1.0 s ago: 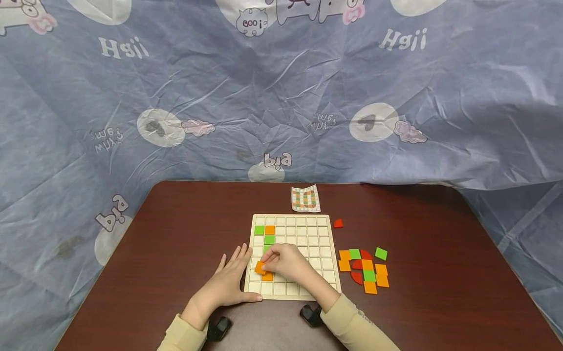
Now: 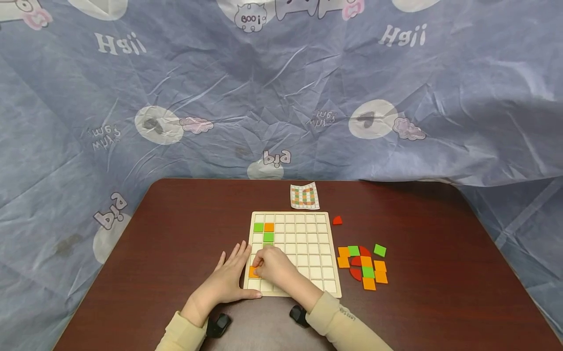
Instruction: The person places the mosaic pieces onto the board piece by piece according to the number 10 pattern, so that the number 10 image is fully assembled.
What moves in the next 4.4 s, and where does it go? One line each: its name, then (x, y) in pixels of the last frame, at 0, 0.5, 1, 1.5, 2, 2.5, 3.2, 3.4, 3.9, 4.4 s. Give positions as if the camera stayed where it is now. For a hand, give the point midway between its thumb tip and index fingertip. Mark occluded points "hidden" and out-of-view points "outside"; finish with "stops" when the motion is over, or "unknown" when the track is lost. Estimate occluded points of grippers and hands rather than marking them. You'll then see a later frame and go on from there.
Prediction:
green square tile: (380, 251) (380, 251) (380, 251) (380, 250) (379, 250) (380, 252) (345, 247) (323, 249) (289, 266) (278, 269)
right hand: (264, 272) (273, 259) (328, 243) (380, 247) (391, 248) (389, 252) (353, 250) (331, 252) (298, 266) (286, 270)

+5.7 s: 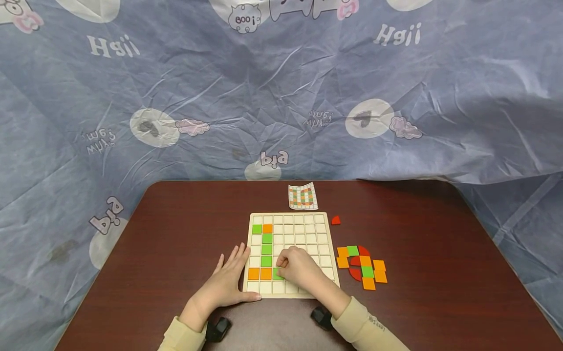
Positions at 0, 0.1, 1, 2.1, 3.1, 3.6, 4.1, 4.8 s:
red quarter-circle tile: (336, 220) (336, 220) hidden (332, 218) (289, 229) stops

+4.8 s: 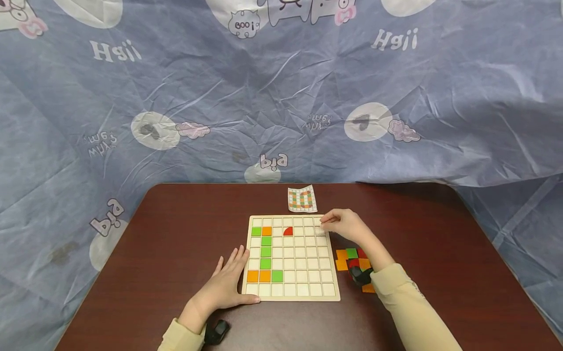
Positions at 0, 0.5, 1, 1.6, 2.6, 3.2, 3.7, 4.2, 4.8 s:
green square tile: (352, 253) (352, 253) (351, 253) (354, 255) (298, 235) (289, 241) stops
right hand: (330, 225) (355, 244) (360, 256) (362, 257) (307, 235) (298, 239) (297, 241) (310, 234) (345, 245)

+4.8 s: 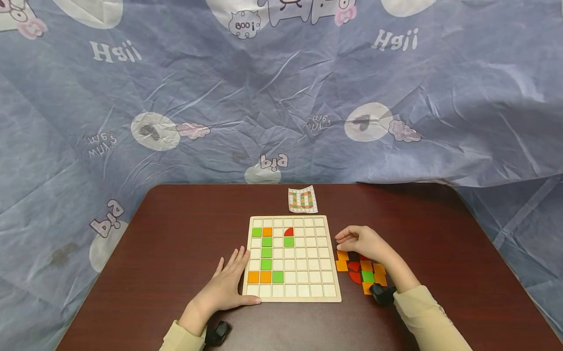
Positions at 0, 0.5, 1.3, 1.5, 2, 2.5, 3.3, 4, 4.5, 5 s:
orange square tile: (342, 255) (342, 255) (344, 256) (342, 255) (319, 245) (295, 246) (289, 251) stops
right hand: (346, 245) (352, 258) (355, 258) (354, 256) (331, 245) (305, 245) (298, 251) (300, 249) (329, 243) (372, 251)

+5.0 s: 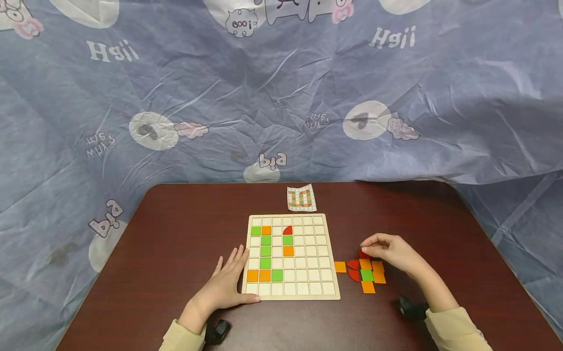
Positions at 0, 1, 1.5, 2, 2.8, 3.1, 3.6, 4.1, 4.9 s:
orange square tile: (377, 266) (378, 267) (380, 269) (371, 263) (317, 258) (301, 258) (289, 260) stops
right hand: (371, 249) (385, 268) (386, 270) (377, 265) (327, 260) (312, 259) (299, 259) stops

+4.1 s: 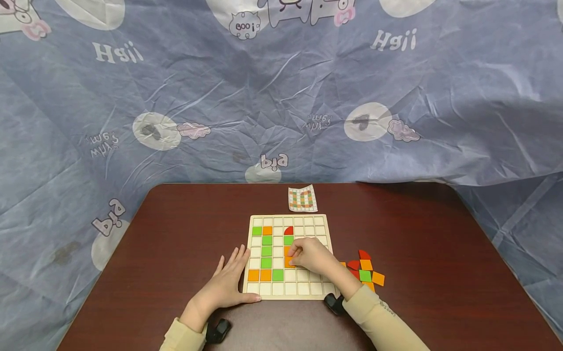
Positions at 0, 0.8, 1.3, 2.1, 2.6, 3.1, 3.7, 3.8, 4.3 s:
right hand: (299, 262) (299, 263) (315, 252) (366, 248) (374, 253) (370, 256) (369, 257) stops

